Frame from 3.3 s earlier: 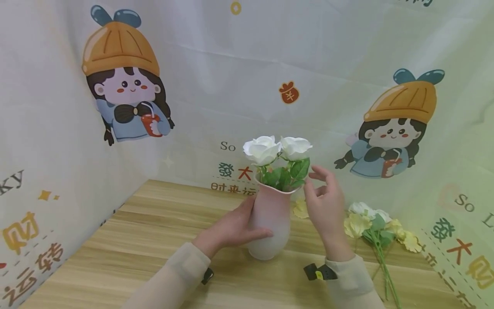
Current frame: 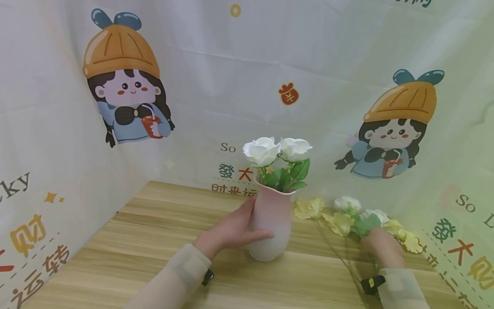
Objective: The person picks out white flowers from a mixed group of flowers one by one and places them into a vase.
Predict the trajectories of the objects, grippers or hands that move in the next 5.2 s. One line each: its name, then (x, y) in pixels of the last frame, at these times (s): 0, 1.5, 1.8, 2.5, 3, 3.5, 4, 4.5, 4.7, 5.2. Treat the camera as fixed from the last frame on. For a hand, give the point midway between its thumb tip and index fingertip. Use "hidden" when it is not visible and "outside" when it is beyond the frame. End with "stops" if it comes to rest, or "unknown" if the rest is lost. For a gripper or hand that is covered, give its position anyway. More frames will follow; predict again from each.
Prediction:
large white rose with leafy stem: (363, 225) (337, 187) (338, 181) (341, 168) (341, 161) (340, 154) (330, 147) (320, 141) (318, 138) (361, 124)
right hand: (354, 238) (333, 214) (332, 209) (332, 198) (332, 191) (329, 185) (321, 179) (312, 176) (310, 175) (325, 169)

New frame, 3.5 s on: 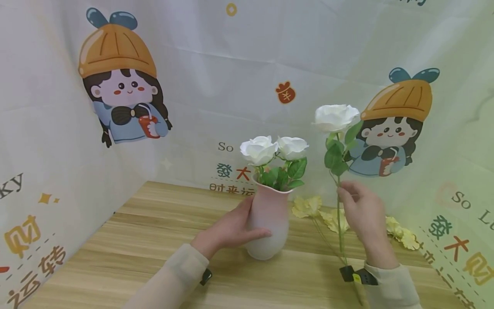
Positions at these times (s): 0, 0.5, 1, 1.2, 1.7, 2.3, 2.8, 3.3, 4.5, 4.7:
large white rose with leafy stem: (337, 153) (327, 145) (317, 139) (315, 137) (357, 122) (410, 131) (429, 149) (416, 143) (309, 147) (304, 149)
right hand: (327, 184) (318, 178) (309, 174) (308, 173) (322, 168) (330, 166) (340, 163) (330, 164) (279, 177) (277, 179)

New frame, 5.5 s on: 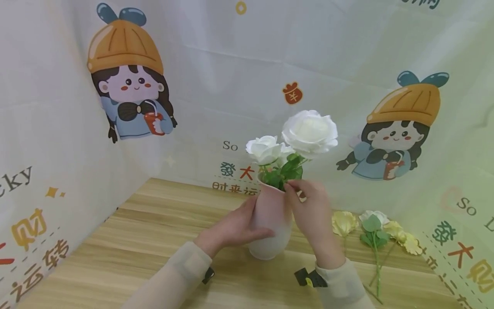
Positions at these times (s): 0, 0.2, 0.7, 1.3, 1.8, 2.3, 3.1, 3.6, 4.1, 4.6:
large white rose with leafy stem: (299, 156) (292, 160) (299, 165) (286, 160) stops
right hand: (278, 182) (279, 180) (291, 174) (280, 182) (281, 178) (285, 178) (287, 178) (295, 176) (305, 180) (322, 190)

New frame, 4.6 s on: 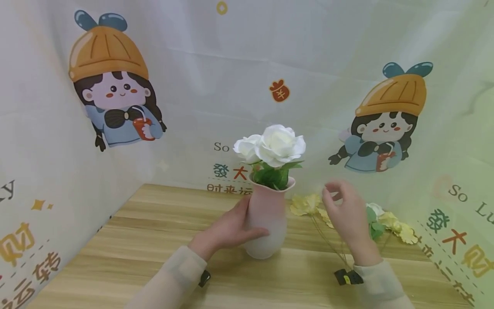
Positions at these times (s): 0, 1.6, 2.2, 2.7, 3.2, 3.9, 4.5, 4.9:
white rose with leafy stem: (374, 228) hidden hidden (371, 209) (372, 196) (366, 179) (363, 170) (361, 167)

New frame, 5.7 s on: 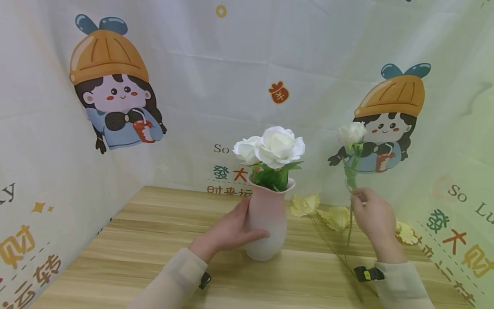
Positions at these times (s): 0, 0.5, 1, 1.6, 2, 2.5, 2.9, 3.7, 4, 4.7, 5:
white rose with leafy stem: (353, 163) (345, 157) (336, 149) (317, 144) (318, 135) (352, 121) (391, 129) (395, 136) (375, 138) (348, 139) (339, 141)
right hand: (341, 191) (336, 185) (324, 180) (307, 177) (306, 172) (316, 165) (328, 159) (317, 162) (308, 165) (297, 170) (294, 171)

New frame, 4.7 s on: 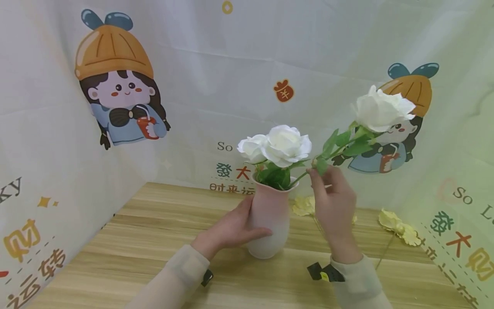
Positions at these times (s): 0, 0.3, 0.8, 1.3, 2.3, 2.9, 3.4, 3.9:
white rose with leafy stem: (354, 139) (345, 141) (320, 142) (321, 142) (314, 144) (312, 155) (303, 160) (296, 167)
right hand: (301, 170) (299, 170) (287, 175) (287, 174) (284, 180) (296, 169) (292, 173) (284, 181)

